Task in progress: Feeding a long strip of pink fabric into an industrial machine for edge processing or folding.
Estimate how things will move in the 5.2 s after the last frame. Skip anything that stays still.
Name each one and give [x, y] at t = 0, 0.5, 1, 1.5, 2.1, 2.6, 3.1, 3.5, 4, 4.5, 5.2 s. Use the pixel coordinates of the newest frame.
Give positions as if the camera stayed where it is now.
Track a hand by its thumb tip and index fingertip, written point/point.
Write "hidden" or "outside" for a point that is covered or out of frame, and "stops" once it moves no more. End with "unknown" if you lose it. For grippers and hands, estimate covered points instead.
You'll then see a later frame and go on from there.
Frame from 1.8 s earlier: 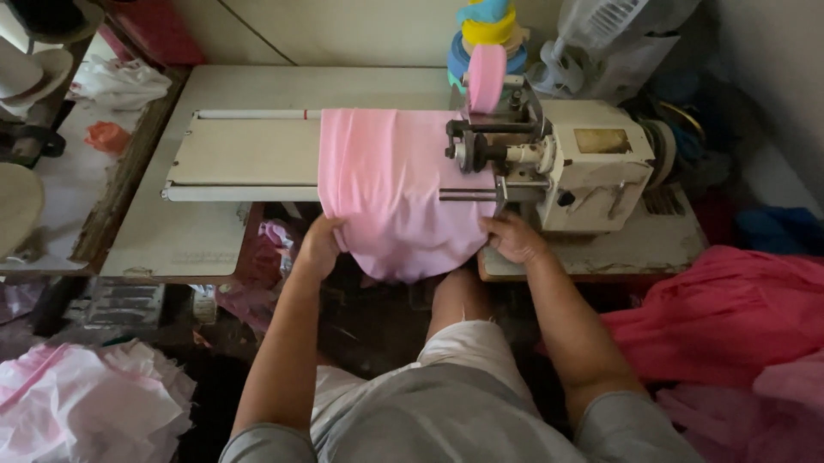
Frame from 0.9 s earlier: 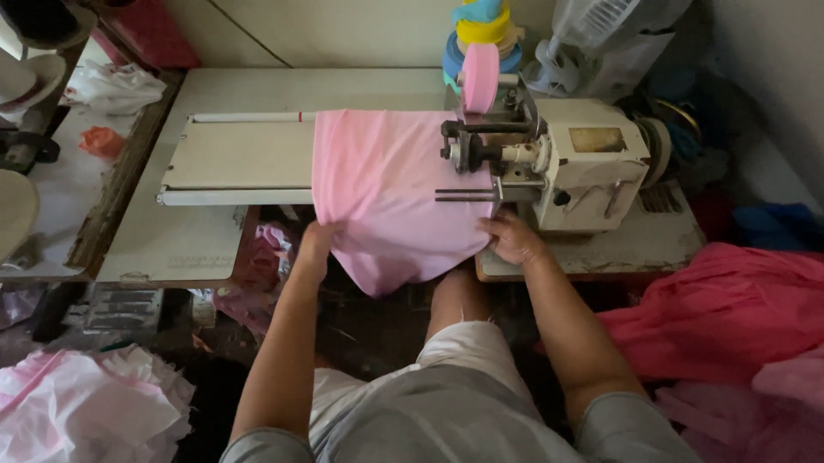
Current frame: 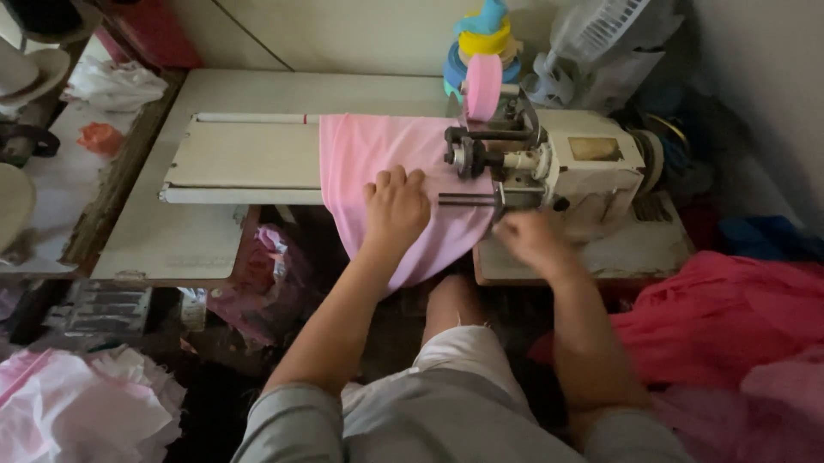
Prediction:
left hand: [421, 196]/[418, 183] [403, 175]/[413, 161] [397, 176]/[411, 165] [405, 193]/[418, 181] [357, 198]/[355, 187] [345, 236]/[345, 230] [371, 283]/[361, 277] [375, 250]/[379, 250] [367, 278]/[363, 254] [353, 256]/[357, 258] [361, 264]/[360, 260]
right hand: [495, 229]/[501, 238] [473, 187]/[484, 187] [480, 179]/[478, 156] [493, 237]/[495, 240] [478, 225]/[478, 223] [470, 232]/[472, 230] [473, 228]/[478, 236] [469, 235]/[471, 239] [464, 233]/[476, 245] [463, 234]/[479, 247] [465, 230]/[485, 244]

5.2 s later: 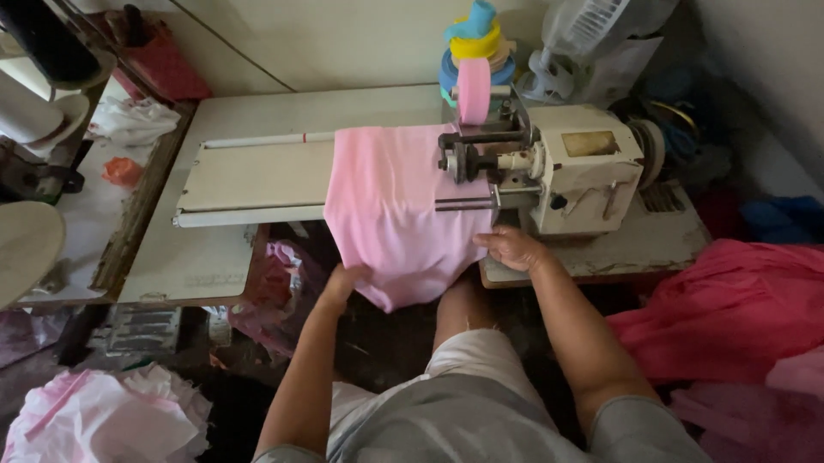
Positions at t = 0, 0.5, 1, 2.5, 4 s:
left hand: [370, 274]/[369, 270] [370, 251]/[368, 239] [376, 260]/[371, 256] [377, 254]/[376, 253] [369, 254]/[365, 256]
right hand: [464, 234]/[484, 246] [462, 232]/[472, 243] [468, 233]/[464, 233] [474, 229]/[467, 229] [474, 230]/[467, 226]

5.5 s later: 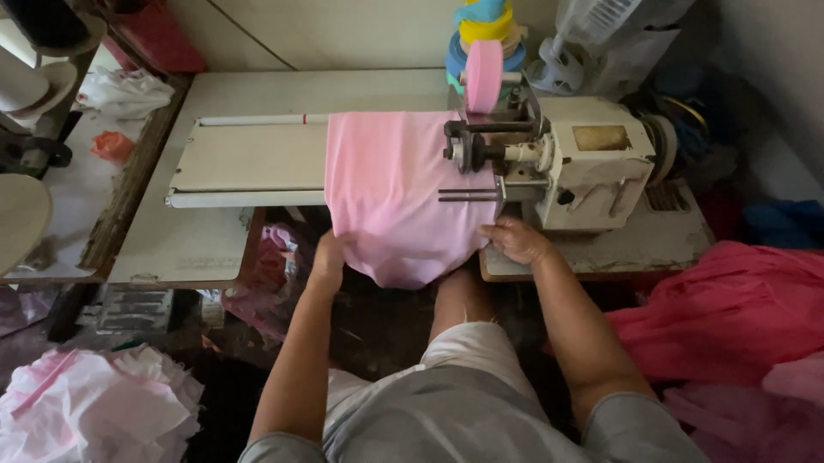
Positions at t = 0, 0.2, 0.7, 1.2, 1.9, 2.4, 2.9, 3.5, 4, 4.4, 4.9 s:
left hand: [357, 236]/[356, 231] [358, 247]/[359, 247] [350, 229]/[353, 223] [359, 234]/[357, 238] [360, 242]/[355, 242] [362, 234]/[364, 229] [373, 254]/[367, 252] [375, 239]/[373, 231] [384, 245]/[376, 241] [382, 243]/[380, 236] [388, 239]/[389, 232]

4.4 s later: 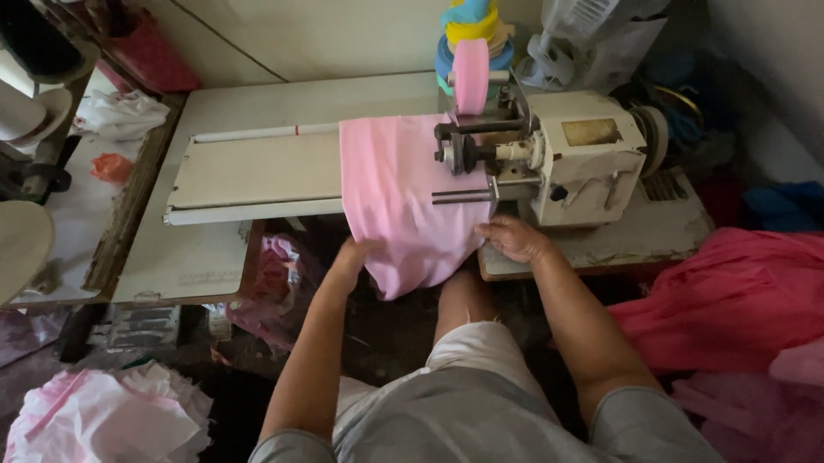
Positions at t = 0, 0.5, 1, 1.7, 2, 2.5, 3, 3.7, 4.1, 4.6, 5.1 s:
left hand: [382, 248]/[380, 241] [388, 243]/[389, 237] [393, 259]/[388, 250] [363, 217]/[377, 218] [355, 220]/[375, 222] [379, 280]/[376, 278] [377, 268]/[373, 267] [368, 250]/[362, 248] [367, 249]/[361, 248] [365, 237]/[367, 230] [381, 260]/[376, 258]

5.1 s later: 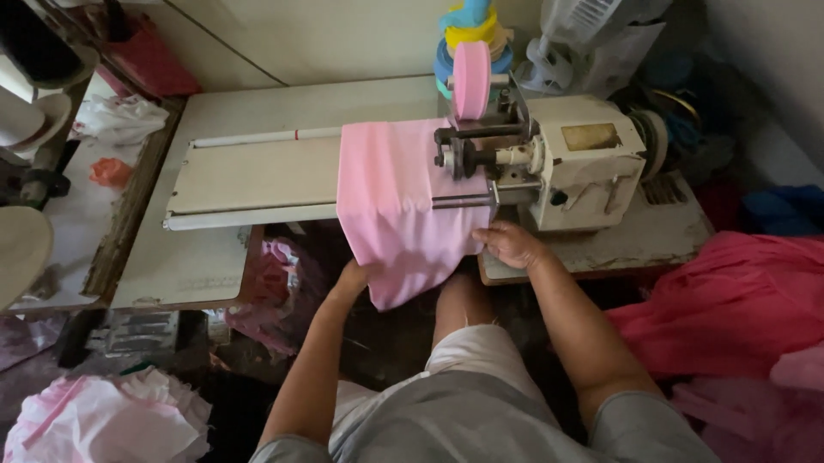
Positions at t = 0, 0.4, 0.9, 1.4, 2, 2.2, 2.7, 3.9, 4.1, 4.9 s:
left hand: [379, 263]/[374, 261] [377, 254]/[373, 252] [369, 254]/[367, 253] [376, 257]/[373, 243] [376, 242]/[375, 228] [388, 254]/[387, 244] [386, 242]/[391, 236] [389, 254]/[392, 247] [396, 260]/[392, 264] [378, 226]/[385, 229]
right hand: [466, 229]/[480, 241] [469, 229]/[470, 237] [460, 229]/[467, 239] [463, 225]/[468, 236] [462, 226]/[462, 232] [462, 229]/[466, 237] [462, 225]/[467, 238] stops

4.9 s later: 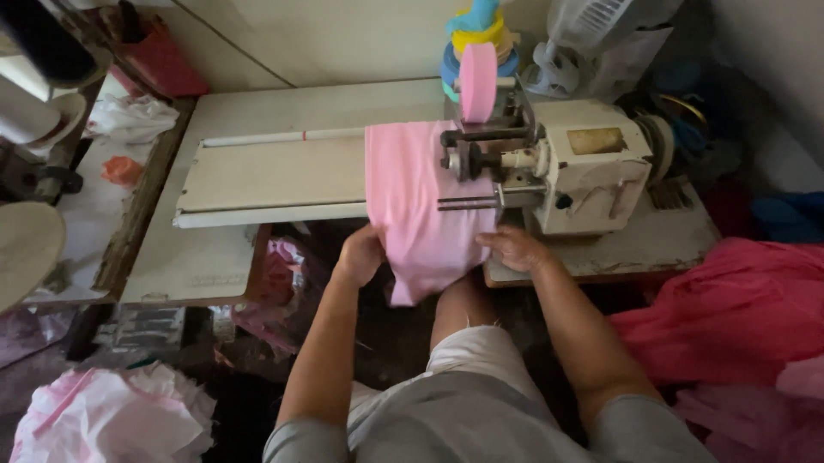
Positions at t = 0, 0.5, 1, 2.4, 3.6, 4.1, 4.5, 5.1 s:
light pink fabric tube: [425, 210] [550, 247] [510, 221] [410, 212] stops
left hand: [383, 228]/[389, 232] [483, 255]/[488, 241] [430, 290]/[429, 293] [365, 273]/[359, 273] [363, 260]/[361, 262] [370, 289]/[370, 288] [374, 283]/[373, 269] [351, 259]/[352, 255]
right hand: [473, 236]/[476, 244] [583, 314]/[581, 321] [571, 272]/[566, 265] [473, 236]/[470, 243] [483, 234]/[477, 243] [482, 227]/[493, 241] [481, 235]/[488, 243] [474, 234]/[484, 244]

